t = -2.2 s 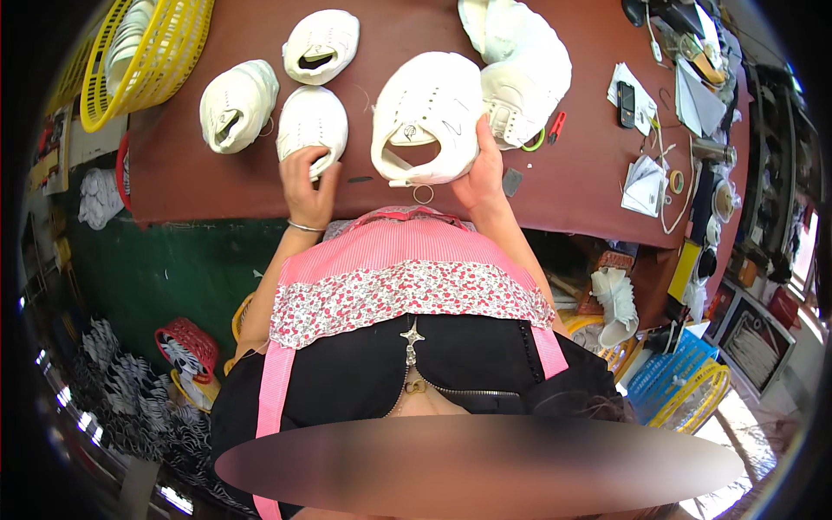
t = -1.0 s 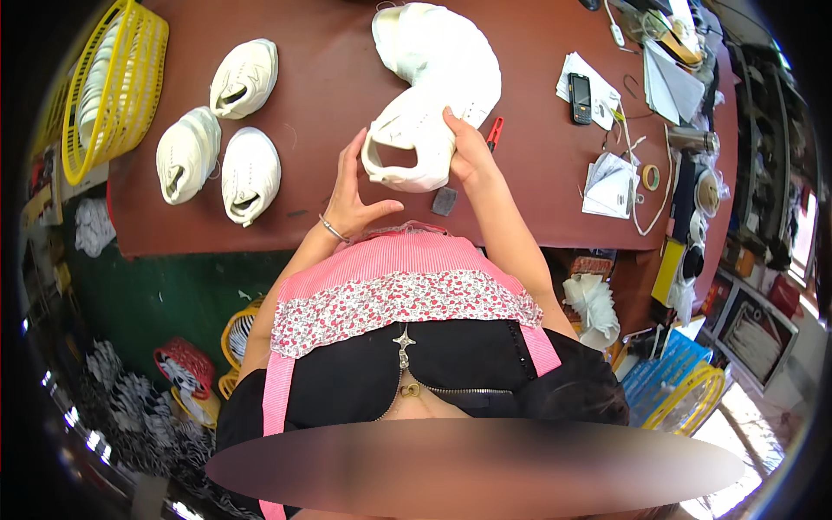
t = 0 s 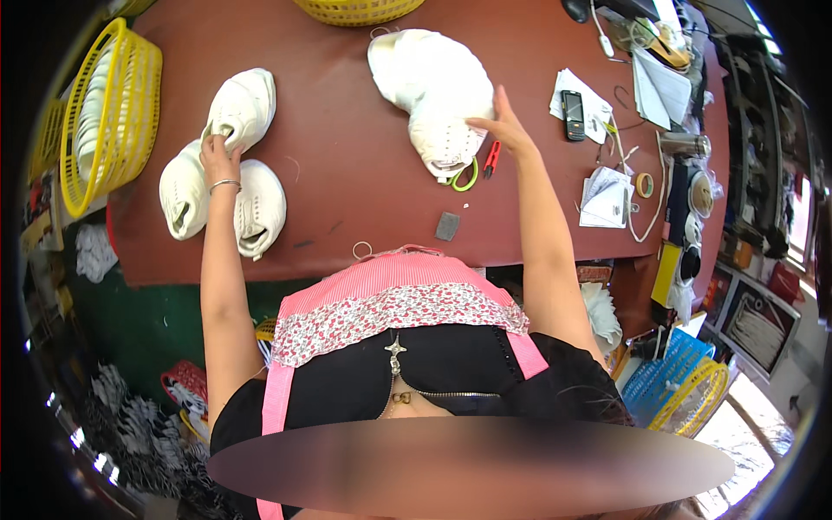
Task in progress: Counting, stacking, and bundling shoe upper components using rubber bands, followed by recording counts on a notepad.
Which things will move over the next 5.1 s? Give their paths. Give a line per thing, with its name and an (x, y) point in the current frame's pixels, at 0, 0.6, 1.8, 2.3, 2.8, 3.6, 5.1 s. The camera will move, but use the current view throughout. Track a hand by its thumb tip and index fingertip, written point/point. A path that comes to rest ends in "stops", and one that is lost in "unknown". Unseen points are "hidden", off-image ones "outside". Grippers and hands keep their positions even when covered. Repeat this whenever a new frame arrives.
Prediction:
white shoe upper: (446, 136) (409, 156) (241, 109) stops
white shoe upper: hidden hidden (400, 150) (380, 143) (253, 203) (261, 206) hidden
white shoe upper: hidden hidden hidden hidden (443, 128) (397, 156) (267, 200)
left hand: (238, 145)/(222, 136) (383, 183)/(363, 129) (237, 141)/(229, 138) (380, 186)/(371, 163) (258, 252)/(250, 243) (389, 188)/(376, 167) (288, 257)/(282, 249)
right hand: (467, 122)/(504, 89) (446, 102)/(423, 105) (459, 132)/(434, 127) (435, 124)/(412, 121) (470, 112)/(492, 85) (431, 134)/(411, 127) (474, 144)/(495, 130)

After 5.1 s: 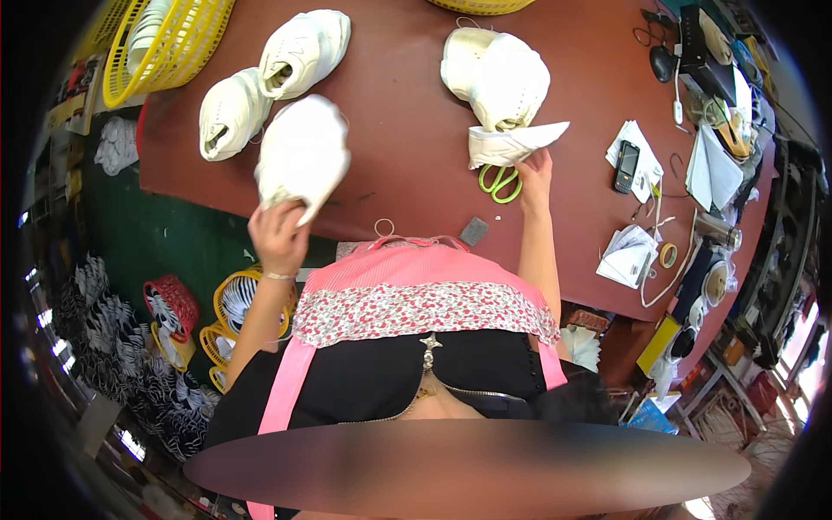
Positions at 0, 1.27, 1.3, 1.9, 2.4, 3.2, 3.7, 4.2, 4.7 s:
white shoe upper: (510, 84) (436, 157) (434, 157) (334, 102) (286, 165) stops
white shoe upper: (514, 143) (472, 134) (473, 134) (474, 150) (427, 160) (429, 148) (281, 59) (294, 44) hidden
white shoe upper: (465, 61) (465, 61) (465, 61) (465, 61) (465, 61) (465, 61) (475, 72) (444, 73) (239, 73)
left hand: (305, 218)/(302, 209) (421, 189)/(404, 147) (421, 184)/(402, 138) (303, 135)/(315, 112) (395, 163)/(391, 142) (421, 186)/(405, 156) (275, 94)/(262, 81) (292, 66)/(280, 48) (251, 55)/(259, 35)
right hand: (519, 158)/(542, 150) (472, 143)/(455, 128) (468, 146)/(453, 130) (477, 173)/(477, 135) (482, 137)/(458, 132) (466, 133)/(440, 130) (509, 78)/(510, 81) (475, 67)/(462, 62) (294, 48)/(295, 44)

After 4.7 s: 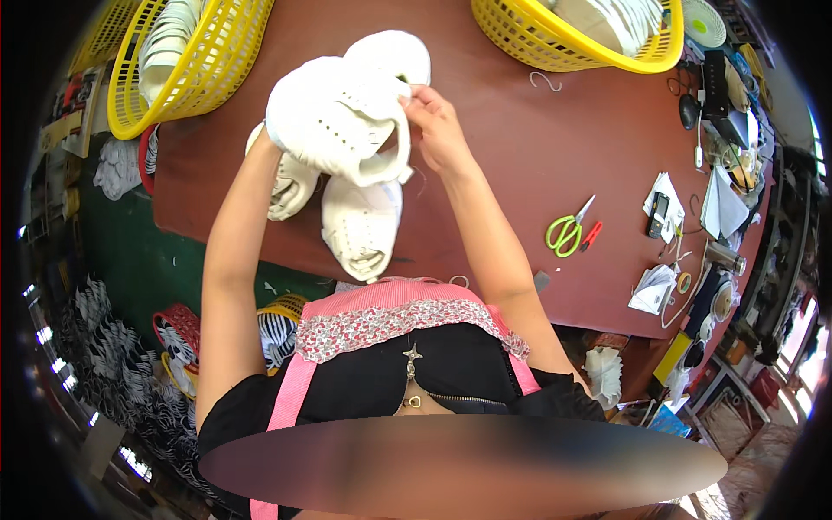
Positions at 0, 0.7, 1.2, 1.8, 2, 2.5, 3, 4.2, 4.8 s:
white fabric tie strip: (695, 279) (695, 279) (695, 279) (695, 279) (695, 279) (695, 279) (695, 279) (695, 279) (671, 292)
stack of white shoe uppers: (387, 62) (387, 62) (363, 82) (490, 150) (485, 147) stops
stack of white shoe uppers with black marks: (361, 227) (361, 227) (361, 227) (361, 227) (361, 227) (358, 194) (288, 189) (480, 236) (445, 215)
white shoe upper: (360, 230) (360, 230) (360, 230) (360, 230) (360, 230) (359, 197) (285, 196) hidden hidden
white shoe upper: (338, 120) (340, 97) (339, 97) hidden hidden hidden hidden hidden hidden
left hand: (330, 89)/(336, 65) (331, 119)/(315, 104) (325, 111)/(307, 87) (404, 115)/(394, 113) (396, 151)/(389, 143) (383, 256)/(375, 240) (295, 270)/(294, 264) (404, 188)/(412, 202) (387, 189)/(385, 195)
right hand: (400, 97)/(393, 89) (406, 104)/(413, 95) (418, 75)/(405, 86) (477, 141)/(512, 135) (503, 134)/(548, 140) (427, 212)/(436, 200) (323, 201)/(323, 168) (519, 231)/(528, 224) (656, 231)/(660, 231)

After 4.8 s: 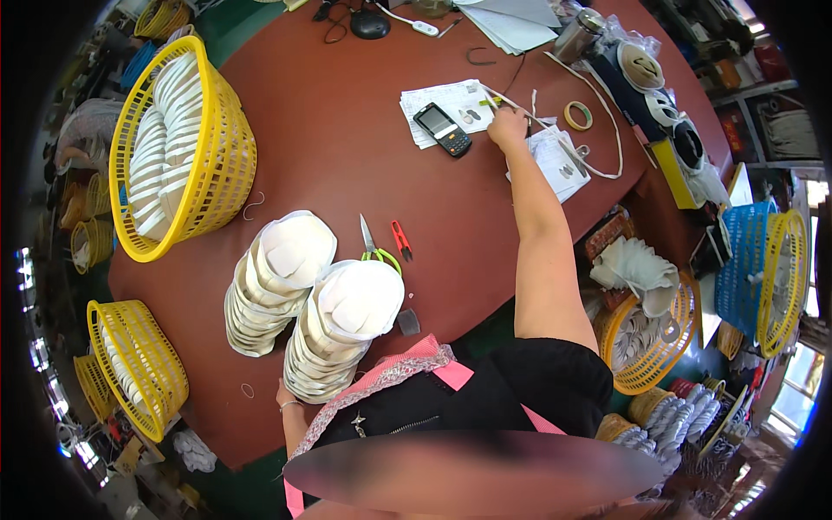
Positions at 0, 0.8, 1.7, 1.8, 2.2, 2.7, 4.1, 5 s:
white fabric tie strip: (572, 146) (259, 280) (217, 310) (217, 310) (217, 310) (217, 310) (217, 310) (239, 300)
stack of white shoe uppers: (276, 279) (276, 279) (276, 279) (276, 279) (276, 279) (281, 284) (285, 301) (262, 302)
stack of white shoe uppers with black marks: (341, 328) (344, 336) (343, 357) (344, 359) (346, 348) (344, 339) stops
left hand: (286, 356)/(298, 355) (299, 372)/(315, 355) (313, 373)/(337, 360) (310, 373)/(334, 360) (298, 338)/(316, 332) (246, 327)/(261, 320) (259, 325)/(280, 312) (266, 282)/(252, 259)
right hand: (495, 124)/(502, 115) (331, 330)/(336, 334) (338, 369)/(344, 362) (340, 371)/(347, 365) (316, 338)/(333, 321) (311, 245)/(322, 249) (284, 314)/(287, 304) (287, 290)/(287, 286)

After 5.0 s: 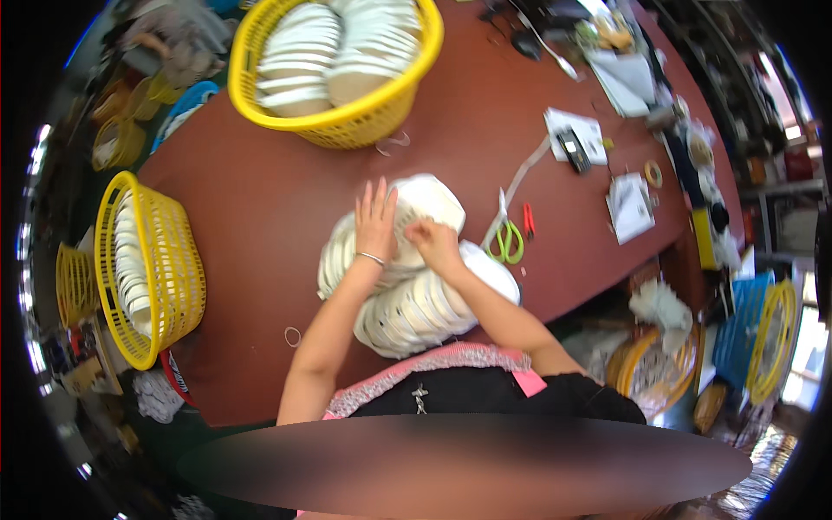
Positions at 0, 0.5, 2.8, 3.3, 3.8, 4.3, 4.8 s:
white fabric tie strip: (514, 188) (534, 196) (561, 274) (555, 301) (454, 195) (413, 224) (452, 237)
stack of white shoe uppers: (390, 234) (411, 232) (420, 233) stops
left hand: (388, 219)/(393, 188) (425, 250)/(417, 249) (384, 191)/(376, 207) (367, 198)/(367, 211) (443, 215)/(431, 237) (426, 225)/(424, 252) (444, 243)/(450, 227)
right hand: (411, 234)/(410, 230) (505, 188)/(515, 195) (525, 269)/(525, 293) (533, 287)/(531, 311) (453, 223)/(454, 214) (443, 250)/(438, 245) (445, 249)/(442, 249)

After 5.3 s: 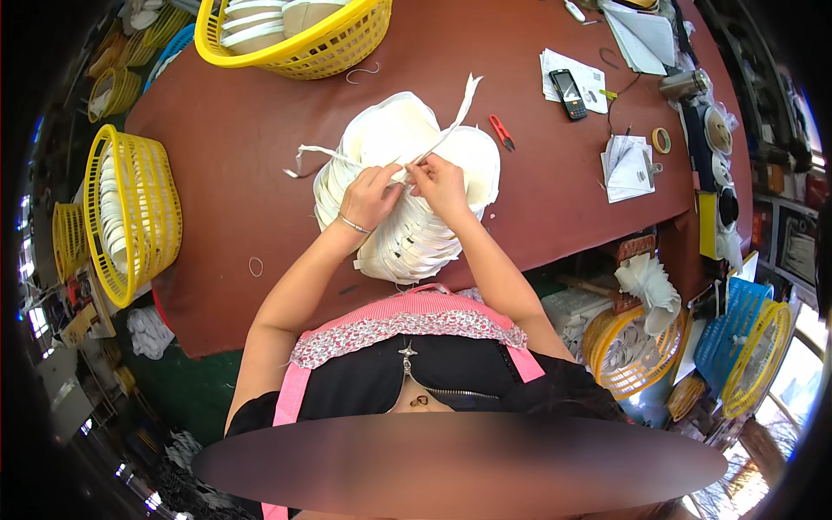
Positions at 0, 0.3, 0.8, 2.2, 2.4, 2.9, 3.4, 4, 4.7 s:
green-handled scissors: hidden hidden hidden (401, 240) (455, 216) (527, 192) stops
white fabric tie strip: (406, 169) (393, 185) (400, 183) (350, 224) (396, 202) (396, 202) (405, 194) (420, 193) (420, 193)
stack of white shoe uppers: (370, 156) (370, 156) (370, 156) (370, 156) (370, 156) (371, 170) (375, 167) (386, 164) (386, 164)
left hand: (397, 185)/(396, 176) (394, 192)/(395, 186) (394, 192)/(392, 188) (348, 223)/(339, 218) (347, 253)/(338, 247) (360, 242)/(373, 248) (353, 236)/(345, 248) (490, 220)/(484, 189) (476, 224)/(474, 190)
right hand: (410, 167)/(413, 170) (405, 181)/(411, 181) (406, 202)/(414, 195) (400, 238)/(393, 259) (439, 217)/(440, 218) (520, 184)/(523, 176) (442, 215)/(454, 207) (489, 179)/(485, 181) (568, 170)/(562, 165)

